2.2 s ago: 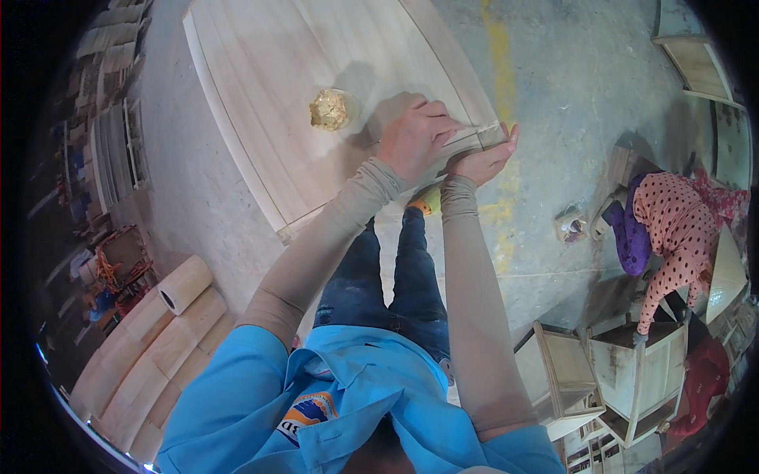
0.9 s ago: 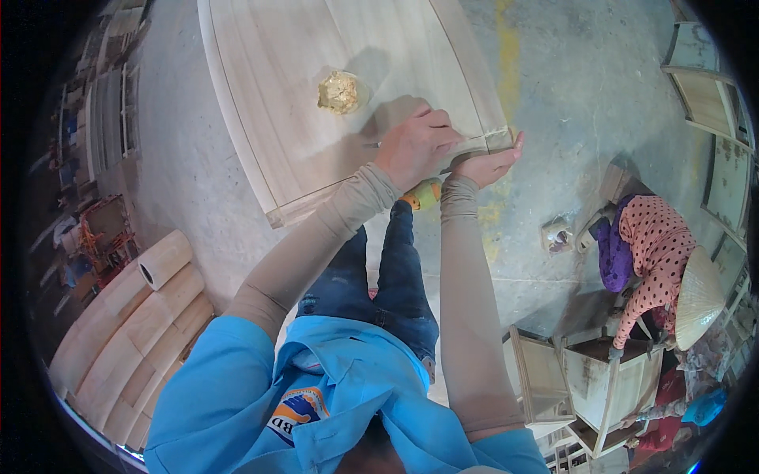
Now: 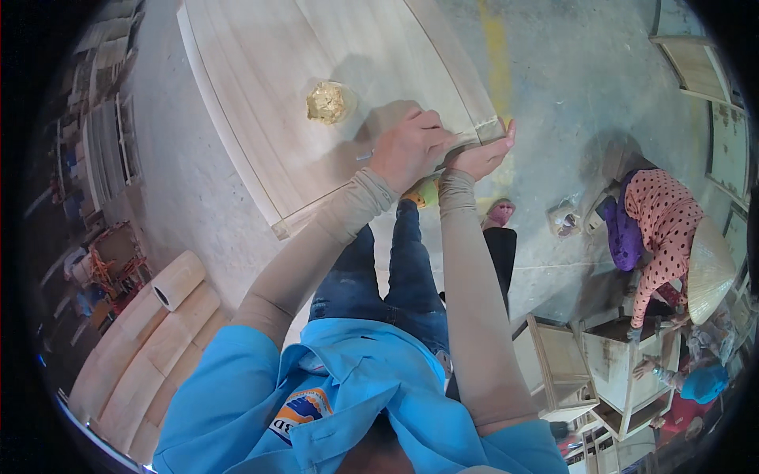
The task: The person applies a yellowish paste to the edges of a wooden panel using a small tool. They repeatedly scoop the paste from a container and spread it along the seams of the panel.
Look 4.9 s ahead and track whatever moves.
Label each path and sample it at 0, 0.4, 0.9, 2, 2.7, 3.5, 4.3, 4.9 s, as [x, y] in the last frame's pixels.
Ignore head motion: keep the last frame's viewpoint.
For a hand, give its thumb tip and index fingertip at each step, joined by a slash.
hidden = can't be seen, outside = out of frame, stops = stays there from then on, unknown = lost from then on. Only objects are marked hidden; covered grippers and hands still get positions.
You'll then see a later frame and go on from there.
thin metal putty scraper: [415, 146] [421, 138] [417, 128] [431, 111] [442, 98] [438, 101] [424, 101] [410, 109]
left hand: [442, 147]/[451, 140] [430, 140]/[440, 131] [445, 136]/[454, 130] [468, 118]/[474, 114] [460, 114]/[457, 115] [470, 111]/[468, 107] [445, 117]/[450, 116] [436, 118]/[441, 114]

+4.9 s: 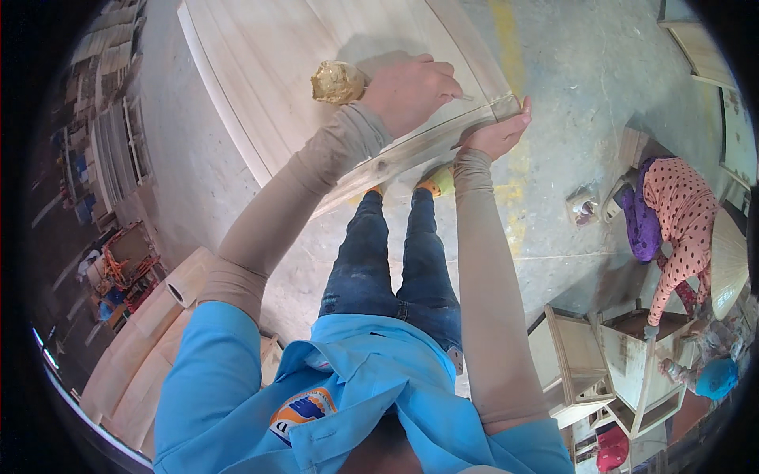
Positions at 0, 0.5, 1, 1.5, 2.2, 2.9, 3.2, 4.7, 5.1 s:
thin metal putty scraper: [420, 90] [433, 121] [375, 145] [358, 160] [417, 135] [413, 134] [399, 142] [415, 133] [418, 118]
left hand: [448, 99]/[454, 95] [455, 122]/[466, 114] [396, 155]/[406, 140] [378, 176]/[384, 159] [450, 136]/[459, 124] [447, 134]/[455, 124] [436, 142]/[446, 129] [425, 136]/[433, 122] [446, 123]/[456, 115]

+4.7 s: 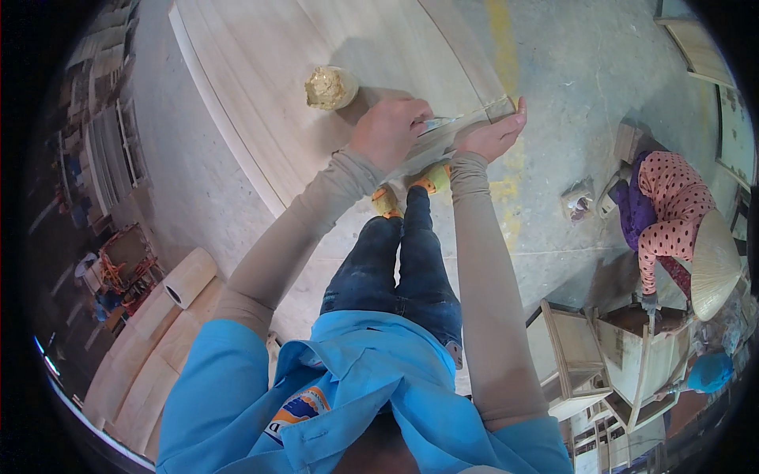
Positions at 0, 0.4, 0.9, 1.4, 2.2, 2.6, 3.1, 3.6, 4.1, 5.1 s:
thin metal putty scraper: [413, 126] [416, 111] [395, 108] [408, 101] [394, 107] [415, 82] [415, 79] [414, 73] [392, 102] [388, 127]
left hand: [423, 128]/[430, 115] [443, 115]/[452, 107] [440, 122]/[444, 117] [448, 108]/[449, 103] [418, 117]/[417, 118] [451, 107]/[453, 100] [438, 102]/[441, 99] [438, 99]/[442, 95] [421, 115]/[427, 110] [416, 130]/[427, 121]

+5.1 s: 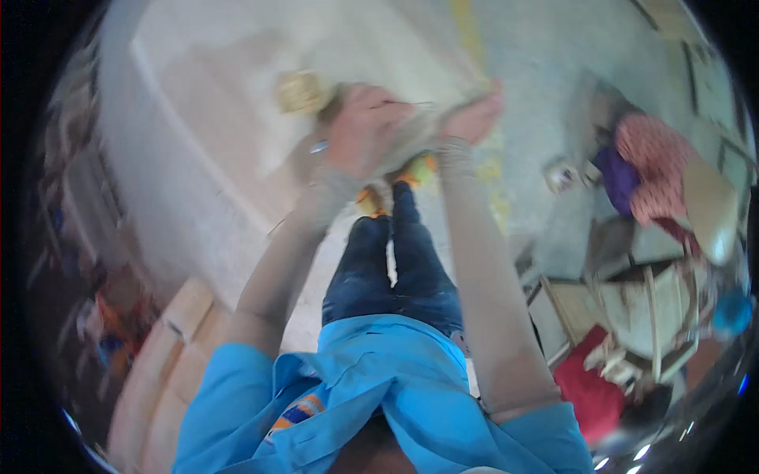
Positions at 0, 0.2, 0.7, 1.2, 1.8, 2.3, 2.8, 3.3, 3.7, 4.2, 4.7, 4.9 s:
thin metal putty scraper: [368, 128] [354, 131] [315, 142] [203, 129] [218, 100] [256, 84] [243, 119] [350, 144] [375, 130] [381, 127] [374, 135] [367, 136]
left hand: [396, 126]/[405, 116] [372, 132]/[385, 120] [320, 138]/[329, 128] [209, 120]/[218, 108] [256, 96]/[256, 89] [280, 82]/[281, 78] [271, 106]/[270, 98] [369, 140]/[369, 135] [407, 125]/[409, 117] [412, 119]/[414, 111] [397, 129]/[402, 118] [395, 130]/[400, 120]
right hand: [489, 93]/[487, 82] [467, 89]/[463, 77] [465, 85]/[465, 73] [476, 90]/[480, 85] [501, 92]/[499, 86] [504, 92]/[503, 86] [506, 92]/[502, 85] [504, 87]/[497, 78] [502, 88]/[492, 75] stops

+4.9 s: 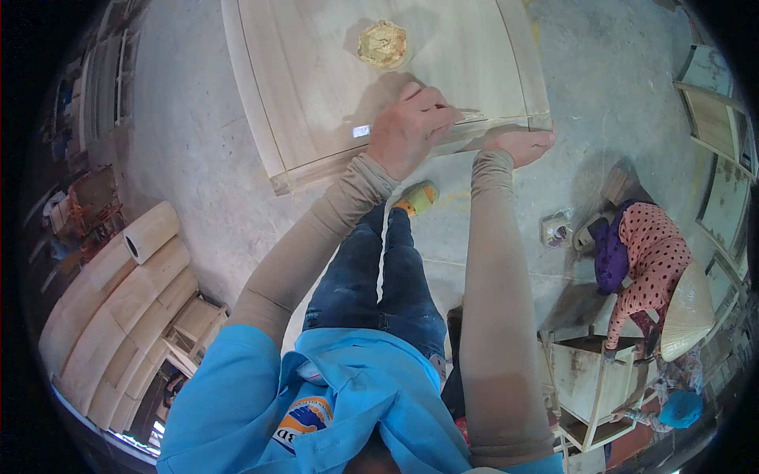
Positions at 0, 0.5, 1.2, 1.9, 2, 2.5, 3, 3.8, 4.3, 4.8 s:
thin metal putty scraper: [415, 122] [419, 123] [391, 129] [324, 29] [316, 32] [316, 53] [405, 129] [417, 131] [401, 138] [403, 134]
left hand: [446, 129]/[455, 121] [452, 131]/[460, 123] [418, 126]/[425, 119] [359, 26]/[359, 25] [356, 29]/[357, 26] [344, 56]/[350, 51] [433, 133]/[439, 124] [443, 137]/[448, 131] [436, 139]/[441, 136] [441, 136]/[449, 128]

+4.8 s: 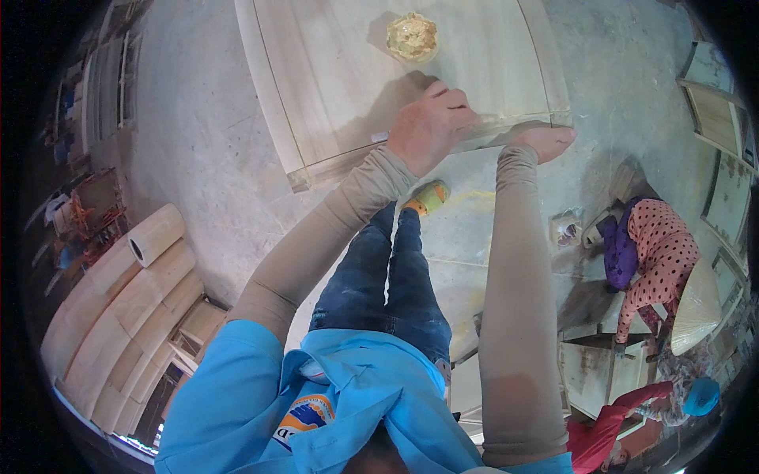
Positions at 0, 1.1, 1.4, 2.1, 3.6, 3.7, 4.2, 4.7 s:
thin metal putty scraper: [427, 128] [424, 121] [460, 107] [480, 102] [402, 102] [401, 107] [405, 121] [404, 127]
left hand: [465, 130]/[474, 122] [461, 126]/[467, 119] [490, 114]/[491, 111] [511, 106]/[503, 104] [445, 115]/[445, 112] [446, 116]/[448, 113] [441, 131]/[451, 123] [443, 132]/[454, 122]

